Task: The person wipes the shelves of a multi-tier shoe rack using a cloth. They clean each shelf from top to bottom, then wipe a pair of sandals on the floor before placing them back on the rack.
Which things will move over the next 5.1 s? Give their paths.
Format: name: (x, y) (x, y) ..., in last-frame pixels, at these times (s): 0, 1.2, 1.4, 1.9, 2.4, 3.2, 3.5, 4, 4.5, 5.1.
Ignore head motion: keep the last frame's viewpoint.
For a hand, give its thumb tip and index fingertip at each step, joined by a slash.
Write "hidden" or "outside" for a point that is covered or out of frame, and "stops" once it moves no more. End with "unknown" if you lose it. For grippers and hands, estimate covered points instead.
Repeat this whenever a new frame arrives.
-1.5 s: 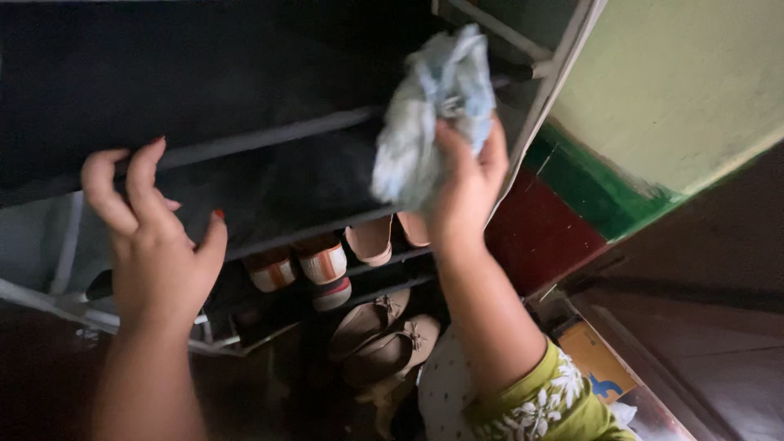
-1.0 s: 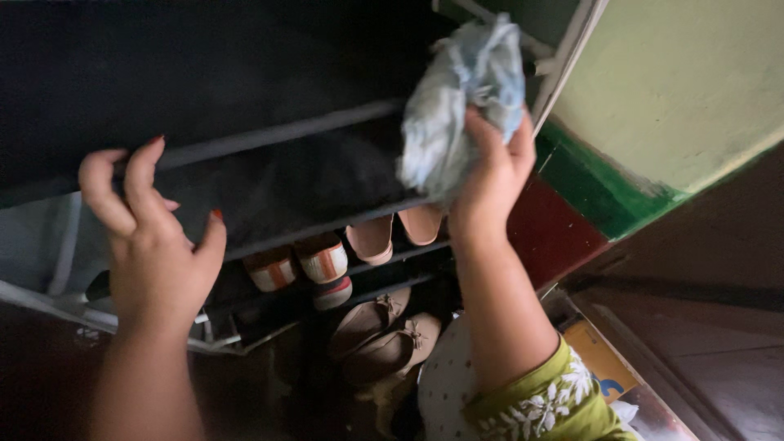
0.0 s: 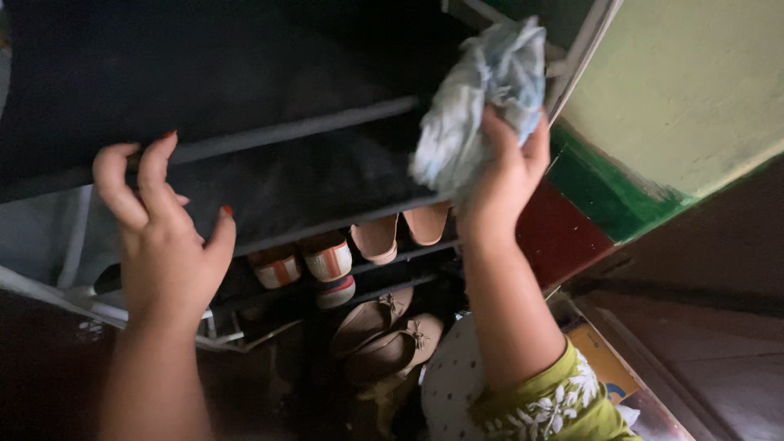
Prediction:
pale blue and white cloth: (480, 104) (410, 120) (447, 106) (424, 115) (471, 102) (496, 85) (378, 112) (459, 89) (496, 91) (474, 89)
right hand: (492, 122)/(509, 92) (423, 136)/(435, 91) (462, 126)/(472, 86) (433, 134)/(445, 100) (484, 118)/(496, 88) (486, 116)/(514, 53) (375, 173)/(373, 101) (448, 139)/(468, 65) (487, 116)/(514, 61) (469, 126)/(493, 62)

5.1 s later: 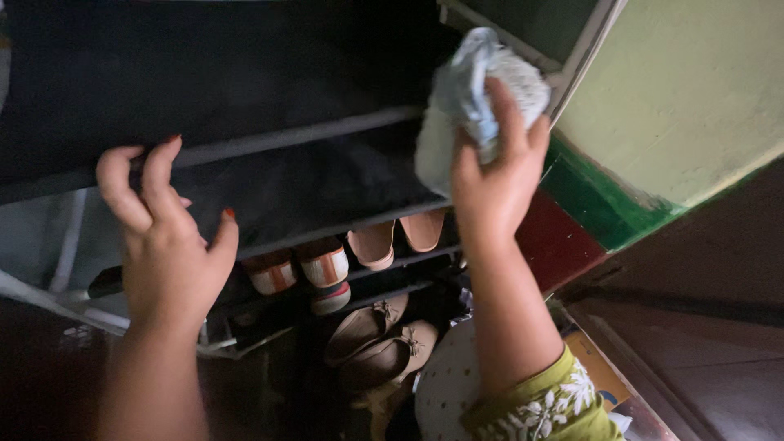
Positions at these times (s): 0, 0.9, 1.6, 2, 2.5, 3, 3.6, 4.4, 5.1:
pale blue and white cloth: (478, 104) (498, 105) (493, 108) (383, 133) (458, 106) (498, 103) (488, 106) (490, 108) (484, 107)
right hand: (472, 140)/(497, 80) (488, 132)/(516, 80) (489, 139)/(514, 80) (384, 180)/(386, 118) (457, 149)/(476, 81) (495, 124)/(525, 75) (484, 131)/(511, 74) (486, 130)/(514, 83) (478, 128)/(509, 76)

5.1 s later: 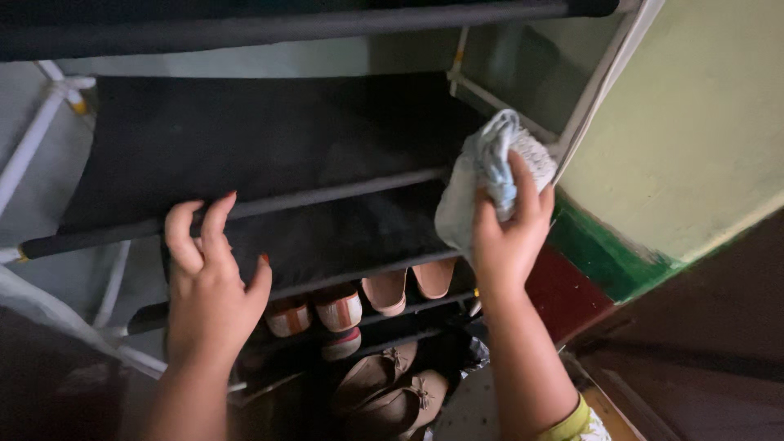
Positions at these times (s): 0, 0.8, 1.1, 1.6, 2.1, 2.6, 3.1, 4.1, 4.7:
pale blue and white cloth: (492, 175) (412, 295) (415, 347) (428, 416) (409, 409) (219, 316) (179, 307) (94, 335) (110, 330)
left hand: (260, 259)/(228, 198) (261, 370)/(235, 294) (246, 410)/(223, 346) outside outside/(205, 418) (134, 372)/(86, 348) (141, 327)/(170, 315) (138, 333)/(165, 332) (129, 329)/(159, 348)
right hand: (487, 192)/(513, 152) (414, 315)/(415, 269) (409, 358)/(423, 306) (425, 436)/(442, 352) (397, 423)/(417, 341) (236, 339)/(229, 257) (211, 352)/(162, 309) (120, 390)/(74, 343) (122, 386)/(92, 332)

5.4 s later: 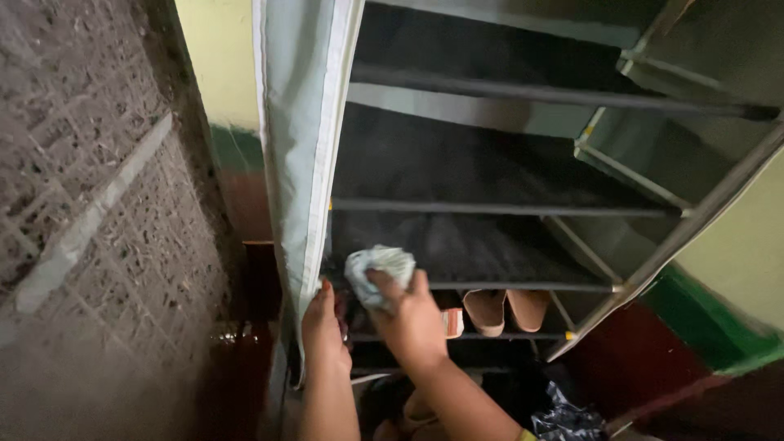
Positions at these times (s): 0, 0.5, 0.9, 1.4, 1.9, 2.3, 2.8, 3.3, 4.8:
pale blue and white cloth: (377, 273) (364, 279) (359, 269) (381, 272) (402, 277) (375, 278) (358, 277) (352, 277) (405, 280)
left hand: (323, 283)/(342, 301) (326, 286)/(338, 279) (326, 288)/(334, 283) (325, 295)/(329, 288) (328, 285)/(342, 290) (327, 285)/(336, 281) (325, 286)/(336, 278) (324, 286)/(336, 278) (319, 282)/(338, 287)
right hand: (375, 311)/(371, 271) (365, 311)/(357, 270) (356, 308)/(353, 265) (381, 313)/(374, 267) (393, 307)/(396, 271) (375, 316)/(370, 278) (365, 317)/(353, 277) (363, 316)/(345, 275) (404, 317)/(401, 274)

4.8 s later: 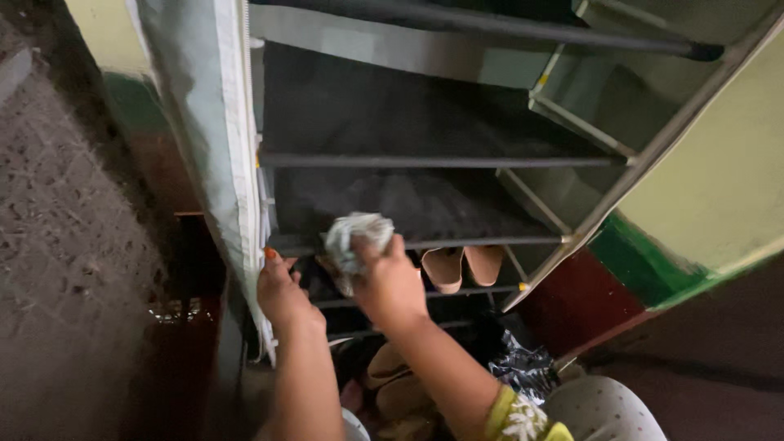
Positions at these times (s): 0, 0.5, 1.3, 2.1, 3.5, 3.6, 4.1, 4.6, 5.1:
pale blue and white cloth: (358, 243) (349, 247) (422, 242) (439, 236) (410, 239) (408, 239) (420, 235) (393, 240) (396, 239)
left hand: (267, 253)/(289, 257) (266, 252)/(291, 257) (266, 254)/(290, 256) (304, 245)/(307, 257) (310, 244)/(311, 264) (311, 244)/(316, 263) (339, 246)/(340, 251) (340, 244)/(342, 248) (339, 245)/(344, 255)
right hand: (359, 281)/(353, 237) (350, 284)/(346, 243) (410, 267)/(419, 232) (432, 269)/(437, 231) (405, 273)/(404, 234) (406, 272)/(404, 235) (415, 269)/(421, 235) (395, 281)/(392, 239) (394, 274)/(394, 234)

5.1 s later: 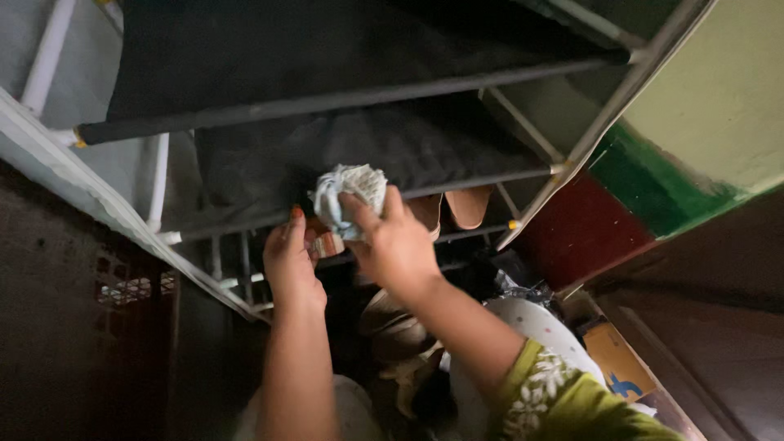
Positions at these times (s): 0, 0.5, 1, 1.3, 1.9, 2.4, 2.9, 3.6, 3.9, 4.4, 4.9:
pale blue and white cloth: (349, 198) (346, 197) (397, 181) (361, 202) (361, 202) (343, 203) (352, 188) (350, 204) (420, 190) (380, 196) (353, 206)
right hand: (353, 240)/(342, 192) (355, 245)/(341, 193) (394, 226)/(390, 172) (366, 244)/(355, 198) (366, 245)/(355, 197) (351, 247)/(336, 199) (362, 239)/(351, 187) (359, 251)/(345, 201) (418, 228)/(415, 179) (386, 242)/(377, 193) (364, 253)/(356, 210)

